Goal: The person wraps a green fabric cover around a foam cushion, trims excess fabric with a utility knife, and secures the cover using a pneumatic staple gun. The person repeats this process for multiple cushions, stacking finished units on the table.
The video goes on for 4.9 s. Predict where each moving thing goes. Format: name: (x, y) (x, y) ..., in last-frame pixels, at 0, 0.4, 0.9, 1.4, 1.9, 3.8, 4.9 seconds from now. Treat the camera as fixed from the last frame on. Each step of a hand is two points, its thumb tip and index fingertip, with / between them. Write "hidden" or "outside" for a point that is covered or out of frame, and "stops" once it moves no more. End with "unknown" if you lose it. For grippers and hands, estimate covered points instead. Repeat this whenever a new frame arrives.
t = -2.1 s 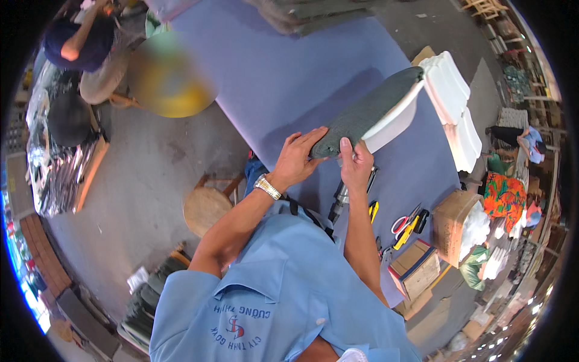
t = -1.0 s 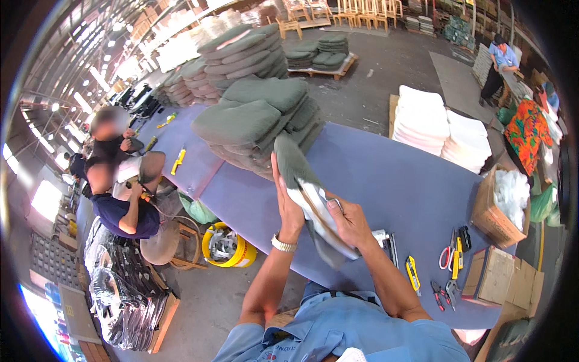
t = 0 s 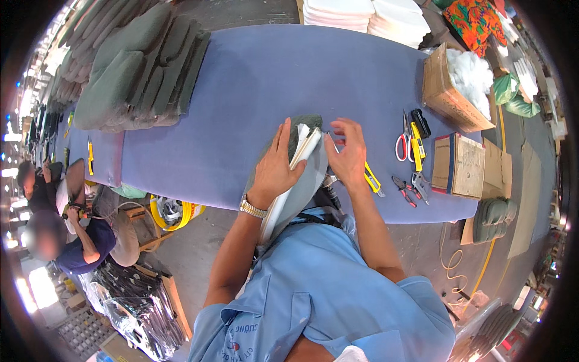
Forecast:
green fabric-covered foam cushion: (294, 181) (292, 177) (289, 179) (289, 180) (287, 177) (282, 184) (282, 153)
left hand: (302, 163)/(283, 120) (303, 163)/(285, 121) (304, 165)/(285, 124) (307, 153)/(304, 114) (301, 147)/(298, 121) (304, 157)/(305, 142) (311, 131)/(323, 131)
right hand: (323, 136)/(329, 127) (312, 134)/(317, 131) (312, 132)/(319, 131) (314, 133)/(320, 129) (306, 132)/(312, 129) (314, 140)/(305, 165) (306, 150)/(299, 173)

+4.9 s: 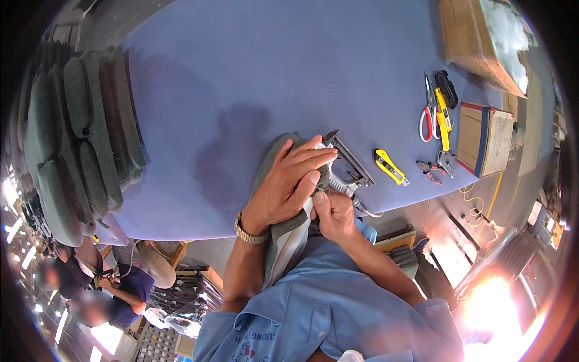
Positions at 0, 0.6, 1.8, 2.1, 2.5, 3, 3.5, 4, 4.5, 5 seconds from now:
green fabric-covered foam cushion: (288, 208) (283, 222) (298, 216) (300, 215) (293, 214) (290, 212) (290, 206) (291, 212) (299, 215) (316, 235)
silver pneumatic staple gun: (345, 169) (345, 169) (335, 150) (370, 159) (360, 185) (356, 192) (353, 200) (341, 191) (361, 189) (370, 201)
yellow utility knife: (391, 167) (391, 167) (391, 167) (391, 167) (391, 167) (391, 167) (391, 167) (391, 167) (391, 167) (381, 159)
left hand: (318, 172)/(332, 154) (306, 176)/(308, 139) (300, 192)/(301, 171) (305, 194)/(305, 173) (307, 195)/(309, 177) (307, 195)/(309, 178) (309, 196)/(311, 179) (303, 187)/(291, 160) (310, 192)/(292, 166) (326, 240)/(310, 213)
right hand: (317, 193)/(314, 215) (315, 177)/(302, 195) (317, 172)/(322, 147) (364, 179)/(376, 155) (352, 210)/(355, 185) (348, 210)/(353, 187) (350, 221)/(353, 181) (342, 211)/(343, 177) (349, 205)/(354, 181) (375, 163)/(382, 148)

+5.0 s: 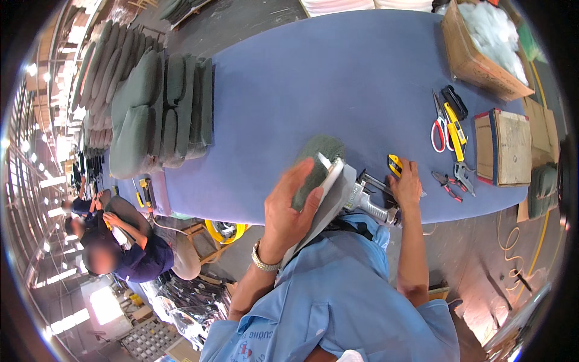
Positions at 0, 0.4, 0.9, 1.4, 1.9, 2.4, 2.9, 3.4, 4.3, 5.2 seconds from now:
green fabric-covered foam cushion: (317, 195) (297, 198) (306, 204) (311, 197) (312, 196) (312, 199) (311, 199) (285, 216) (292, 223) (313, 191)
yellow utility knife: (398, 169) (371, 157) (276, 173) (317, 182) (319, 179) (319, 182) (318, 191) (341, 188) (341, 168) (412, 143)
left hand: (319, 189)/(310, 164) (328, 181)/(355, 178) (288, 182)/(280, 176) (311, 196)/(311, 172) (307, 201)/(313, 169) (313, 199)/(315, 173) (312, 206)/(313, 180) (333, 213)/(334, 187) (326, 205)/(309, 175) (358, 148)/(345, 161)
right hand: (395, 175)/(401, 162) (377, 177)/(368, 160) (334, 178)/(340, 165) (332, 169)/(337, 167) (331, 167)/(336, 166) (333, 167)/(337, 167) (340, 168)/(341, 168) (403, 159)/(409, 155) (330, 184)/(324, 170) (351, 202)/(356, 187)

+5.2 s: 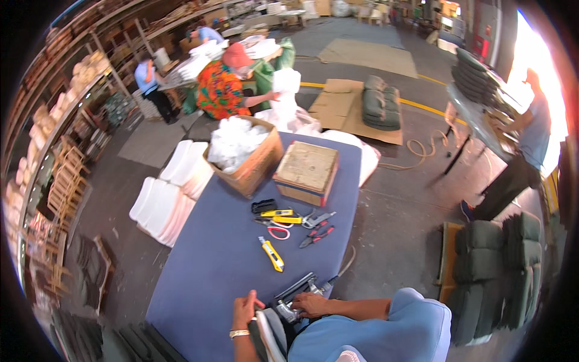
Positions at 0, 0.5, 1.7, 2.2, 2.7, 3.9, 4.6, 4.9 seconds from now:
green fabric-covered foam cushion: (269, 335) outside outside outside outside outside outside outside
left hand: (254, 291)/(262, 304) outside outside outside (222, 334)/(217, 324) outside/(184, 359) outside outside
right hand: (302, 315)/(292, 307) (288, 301)/(281, 289) (233, 330)/(235, 323) (226, 327)/(218, 312) (234, 330)/(226, 319) (196, 359)/(192, 357) outside/(196, 354) (230, 360)/(220, 337)

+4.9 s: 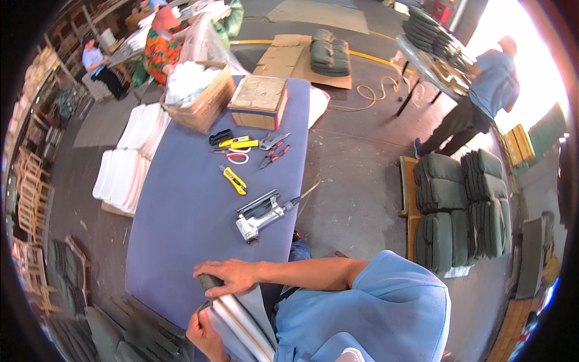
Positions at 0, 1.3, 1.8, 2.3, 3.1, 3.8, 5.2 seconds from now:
green fabric-covered foam cushion: (235, 321) (235, 281) (227, 300) (220, 304) (235, 293) (244, 288) (246, 299)
yellow utility knife: (233, 180) (221, 208) (226, 253) (220, 260) (195, 296) (201, 277) (208, 250)
left hand: (202, 313)/(206, 317) (232, 272)/(218, 258) (203, 279)/(192, 268) (205, 293)/(179, 287) (203, 292)/(192, 281) (208, 278)/(211, 278) (216, 262)/(198, 242)
right hand: (210, 295)/(194, 272) (228, 220)/(225, 205) (228, 262)/(228, 255) (226, 269)/(225, 259) (227, 295)/(208, 284) (220, 247)/(222, 244) (219, 249)/(222, 250)

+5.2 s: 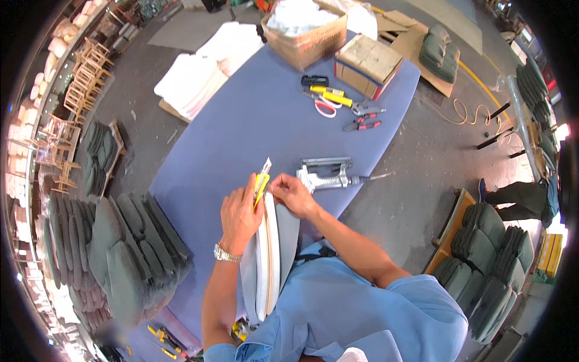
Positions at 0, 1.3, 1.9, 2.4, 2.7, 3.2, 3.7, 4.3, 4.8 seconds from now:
green fabric-covered foam cushion: (270, 249) (267, 237) (268, 240) (264, 239) (261, 242) (262, 240) (266, 244) (275, 240) (276, 239)
yellow utility knife: (261, 186) (256, 204) (245, 205) (254, 205) (248, 215) (247, 206) (253, 201) (262, 201) (256, 213)
left hand: (259, 199)/(253, 172) (256, 212)/(245, 195) (254, 204)/(232, 188) (263, 212)/(243, 190) (255, 219)/(236, 199) (251, 216)/(238, 201) (254, 212)/(243, 192) (262, 212)/(254, 195) (264, 216)/(244, 195)
right hand: (269, 187)/(270, 189) (267, 188)/(268, 190) (265, 187)/(266, 189) (260, 190)/(263, 194) (257, 194)/(260, 197) (258, 191)/(261, 194) (263, 188)/(265, 191) (273, 185)/(275, 187) (276, 175)/(277, 177)

